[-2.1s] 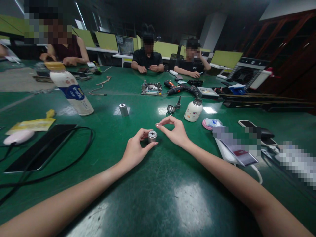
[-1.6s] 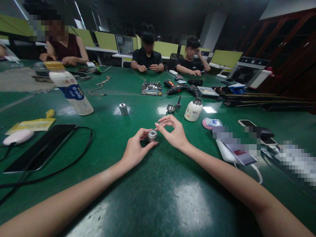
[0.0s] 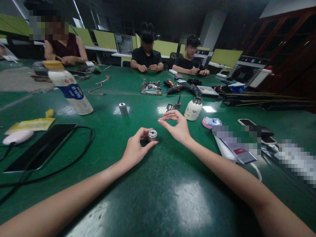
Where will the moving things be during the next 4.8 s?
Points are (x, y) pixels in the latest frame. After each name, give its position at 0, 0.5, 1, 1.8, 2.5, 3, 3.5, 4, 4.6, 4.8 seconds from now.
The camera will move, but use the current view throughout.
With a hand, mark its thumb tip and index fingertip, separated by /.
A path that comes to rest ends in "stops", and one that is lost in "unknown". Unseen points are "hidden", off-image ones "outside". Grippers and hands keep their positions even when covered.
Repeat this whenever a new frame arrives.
left hand: (157, 141)/(153, 133) (157, 141)/(153, 134) (156, 141)/(153, 135) (152, 131)/(152, 132) (142, 128)/(142, 126) (154, 134)/(156, 132) (154, 131)/(150, 121) (150, 126)/(145, 114) (144, 132)/(139, 122) (143, 129)/(139, 122)
right hand: (158, 122)/(163, 117) (149, 133)/(152, 126) (152, 132)/(153, 131) (149, 143)/(150, 135) (148, 142)/(151, 136) (149, 142)/(153, 138) (148, 142)/(151, 136) stops

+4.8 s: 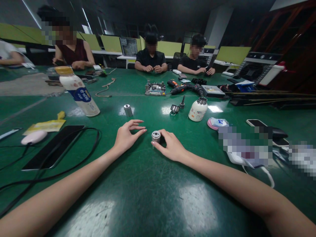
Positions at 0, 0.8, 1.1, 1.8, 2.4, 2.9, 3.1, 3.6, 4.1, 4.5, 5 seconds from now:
left hand: (147, 130)/(143, 123) (157, 135)/(155, 121) (160, 134)/(155, 126) (152, 126)/(144, 117) (150, 135)/(146, 127) (159, 134)/(153, 125) (158, 135)/(156, 127) (159, 132)/(153, 125) (149, 134)/(145, 125) (158, 134)/(155, 126) (158, 133)/(154, 125)

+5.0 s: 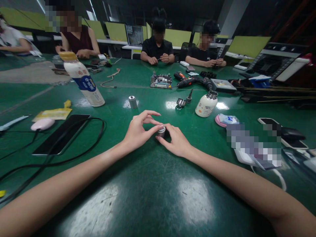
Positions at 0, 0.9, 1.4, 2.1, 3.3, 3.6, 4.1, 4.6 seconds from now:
left hand: (164, 126)/(160, 118) (151, 122)/(148, 116) (163, 127)/(161, 119) (163, 127)/(162, 120) (151, 124)/(146, 114) (151, 122)/(146, 112) (162, 128)/(161, 117) (163, 127)/(160, 116)

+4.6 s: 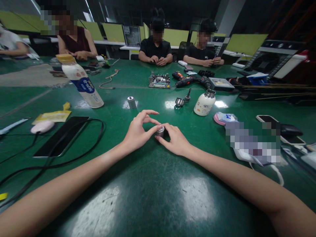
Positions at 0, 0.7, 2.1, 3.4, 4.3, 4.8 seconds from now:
left hand: (162, 126)/(159, 116) (152, 126)/(148, 118) (149, 123)/(145, 119) (163, 126)/(158, 116) (149, 125)/(147, 119) (157, 122)/(155, 118)

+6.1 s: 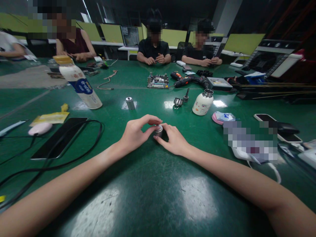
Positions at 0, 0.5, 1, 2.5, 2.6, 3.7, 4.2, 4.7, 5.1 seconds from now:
left hand: (159, 127)/(160, 122) (161, 128)/(160, 120) (159, 128)/(157, 120) (156, 124)/(159, 123) (156, 125)/(159, 125) (149, 121)/(149, 126) (149, 119)/(150, 127) (143, 127)/(143, 137) (141, 125)/(147, 136)

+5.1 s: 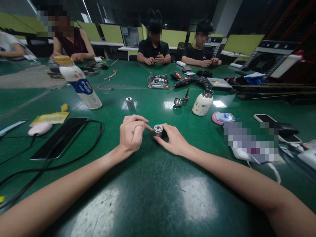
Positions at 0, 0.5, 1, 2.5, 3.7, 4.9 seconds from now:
left hand: (141, 125)/(147, 136) (160, 128)/(159, 115) (150, 123)/(147, 117) (153, 124)/(155, 119) (151, 121)/(148, 119) (154, 121)/(156, 118)

